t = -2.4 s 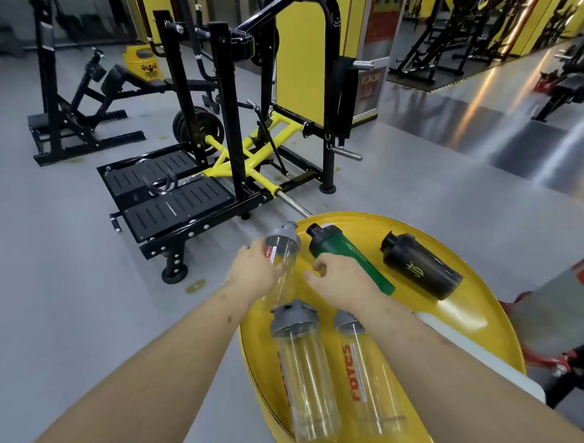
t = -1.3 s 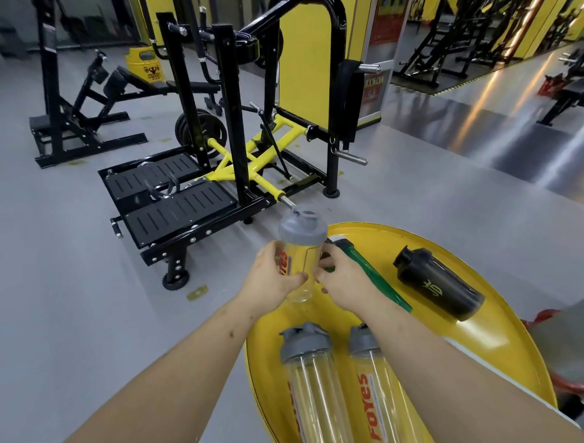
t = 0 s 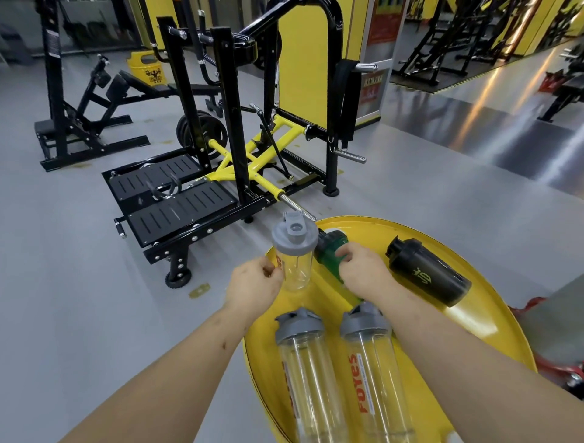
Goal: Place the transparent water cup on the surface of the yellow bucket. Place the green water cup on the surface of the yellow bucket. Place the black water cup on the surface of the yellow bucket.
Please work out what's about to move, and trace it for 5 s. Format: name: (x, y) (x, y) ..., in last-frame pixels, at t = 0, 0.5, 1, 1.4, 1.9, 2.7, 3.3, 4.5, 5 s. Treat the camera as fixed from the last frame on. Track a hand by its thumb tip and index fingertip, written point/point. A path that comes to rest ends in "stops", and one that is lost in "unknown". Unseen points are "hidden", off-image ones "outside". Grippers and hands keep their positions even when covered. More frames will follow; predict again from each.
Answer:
green shaker cup with black lid: (339, 262) (359, 270) (356, 270) (360, 262) (372, 243) (367, 245) stops
black shaker cup with gold logo: (429, 271) (429, 271) (429, 271) (429, 271) (429, 271) (429, 271) (429, 271) (415, 267) (431, 257)
left hand: (276, 269)/(275, 278) (335, 277)/(340, 282) (348, 264)/(325, 261) (354, 260)/(336, 254) (365, 258)/(349, 223) (359, 259)/(344, 234) (359, 263)/(350, 261) (414, 275)/(405, 271) (413, 271)/(400, 266)
right hand: (348, 262)/(338, 250) (374, 258)/(367, 249) (361, 261)/(363, 247) (364, 259)/(367, 240) (374, 262)/(382, 228) (369, 266)/(379, 240) (390, 263)/(392, 243) (415, 279)/(430, 262) (433, 269)/(441, 243)

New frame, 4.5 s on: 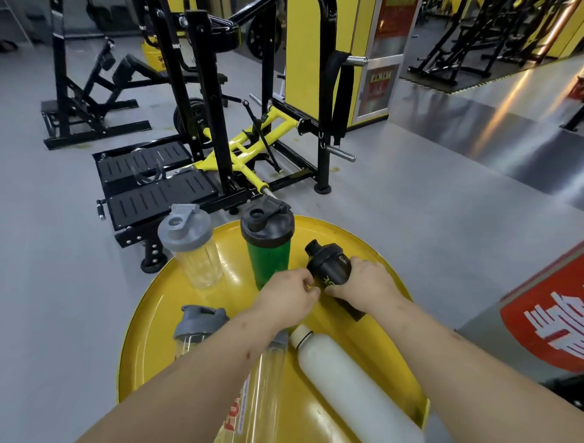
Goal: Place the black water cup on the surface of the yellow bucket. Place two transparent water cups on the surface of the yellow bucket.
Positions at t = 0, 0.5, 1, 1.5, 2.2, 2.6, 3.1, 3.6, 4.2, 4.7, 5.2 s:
black shaker cup with gold logo: (335, 275) (348, 265) (345, 266) stops
clear FoYes shaker cup with grey lid: (196, 343) (196, 343) (196, 343) (196, 343) (196, 343) (196, 343) (186, 389) (173, 368) (146, 328) (148, 327) (163, 319)
clear FoYes shaker cup with grey lid: (263, 393) (263, 393) (263, 393) (263, 393) (263, 393) (263, 393) (263, 382) (260, 381) (253, 381) (253, 382) (254, 354)
left hand: (316, 284)/(312, 279) (318, 279)/(312, 272) (312, 284)/(307, 272) (310, 284)/(304, 275) (286, 294)/(284, 287) (213, 311)/(215, 295) (207, 367)/(177, 365) (188, 361)/(167, 352) (162, 349)/(137, 310) (170, 351)/(138, 303) (177, 360)/(151, 334)
right hand: (323, 288)/(349, 271) (337, 278)/(359, 252) (329, 288)/(355, 249) (328, 288)/(356, 248) (344, 307)/(358, 316) (262, 333)/(286, 345) (220, 369)/(246, 377) (217, 376)/(247, 392) (215, 373)/(247, 383) (220, 373)/(250, 378) (222, 358)/(269, 343)

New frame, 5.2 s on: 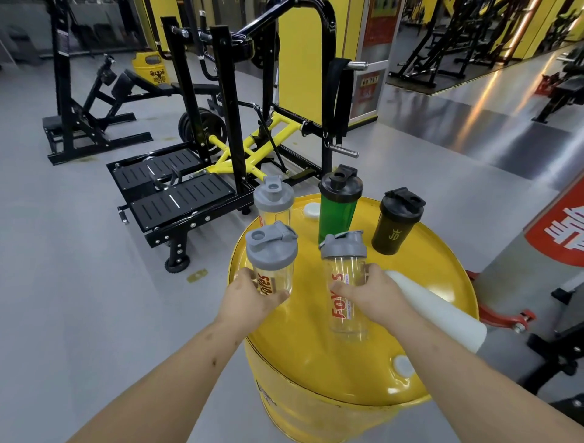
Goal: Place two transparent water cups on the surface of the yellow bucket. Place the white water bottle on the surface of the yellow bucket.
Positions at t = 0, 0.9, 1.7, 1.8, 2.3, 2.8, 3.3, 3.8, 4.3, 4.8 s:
clear FoYes shaker cup with grey lid: (346, 283) (343, 265) (343, 262) stops
white water bottle: (435, 312) (435, 312) (435, 312) (435, 312) (435, 312) (420, 308) (420, 309) (426, 299) (429, 268) (427, 261)
left hand: (288, 291)/(258, 279) (282, 282)/(257, 259) (281, 297)/(261, 303) (288, 305)/(272, 314) (351, 302)/(339, 315) (351, 289)/(324, 292) (350, 277)/(318, 263) (350, 278)/(322, 270) (351, 278)/(323, 268) (351, 278)/(323, 265)
right hand: (330, 281)/(357, 273) (326, 285)/(359, 250) (328, 289)/(363, 247) (339, 291)/(372, 251) (410, 297)/(419, 269) (403, 314)/(419, 289) (404, 316)/(416, 294) (410, 301)/(423, 281) (416, 275)/(435, 247) (412, 275)/(436, 242)

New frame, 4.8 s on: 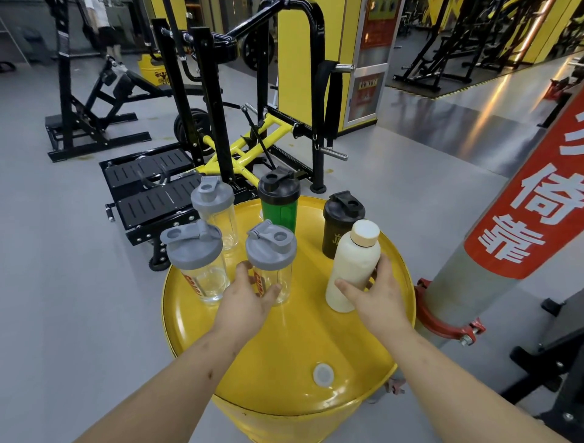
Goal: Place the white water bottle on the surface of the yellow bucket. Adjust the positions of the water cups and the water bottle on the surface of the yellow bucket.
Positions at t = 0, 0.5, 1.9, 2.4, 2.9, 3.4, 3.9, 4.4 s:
left hand: (278, 282)/(253, 268) (279, 281)/(255, 267) (216, 293)/(190, 265) (207, 286)/(188, 258) (206, 284)/(190, 254) (204, 282)/(189, 251) (207, 292)/(185, 302) (256, 299)/(244, 296)
right hand: (336, 281)/(365, 248) (330, 287)/(360, 252) (264, 298)/(309, 269) (259, 291)/(297, 265) (264, 285)/(296, 267) (259, 283)/(292, 266) (278, 295)/(312, 279) (333, 299)/(363, 296)

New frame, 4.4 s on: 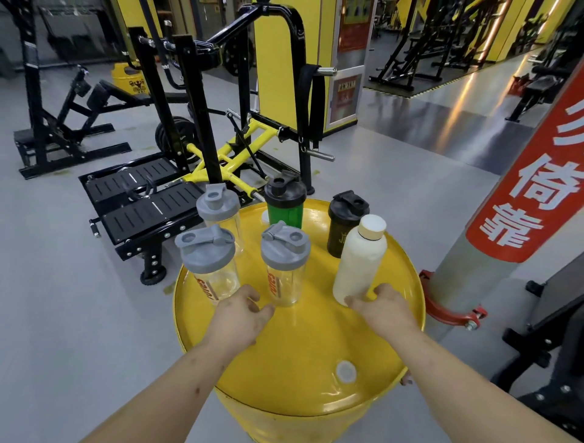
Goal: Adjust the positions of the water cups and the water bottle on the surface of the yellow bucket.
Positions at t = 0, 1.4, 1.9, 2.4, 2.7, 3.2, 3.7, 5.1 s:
left hand: (273, 303)/(259, 301) (291, 295)/(271, 280) (292, 297)/(271, 271) (291, 294)/(275, 273) (291, 295)/(275, 273) (291, 294)/(273, 272) (277, 297)/(263, 277) (210, 286)/(195, 273)
right hand: (347, 297)/(373, 291) (387, 295)/(391, 276) (372, 252)/(376, 231) (353, 244)/(355, 226) (348, 243)/(352, 225) (358, 243)/(368, 215) (371, 261)/(375, 233) (281, 283)/(306, 259)

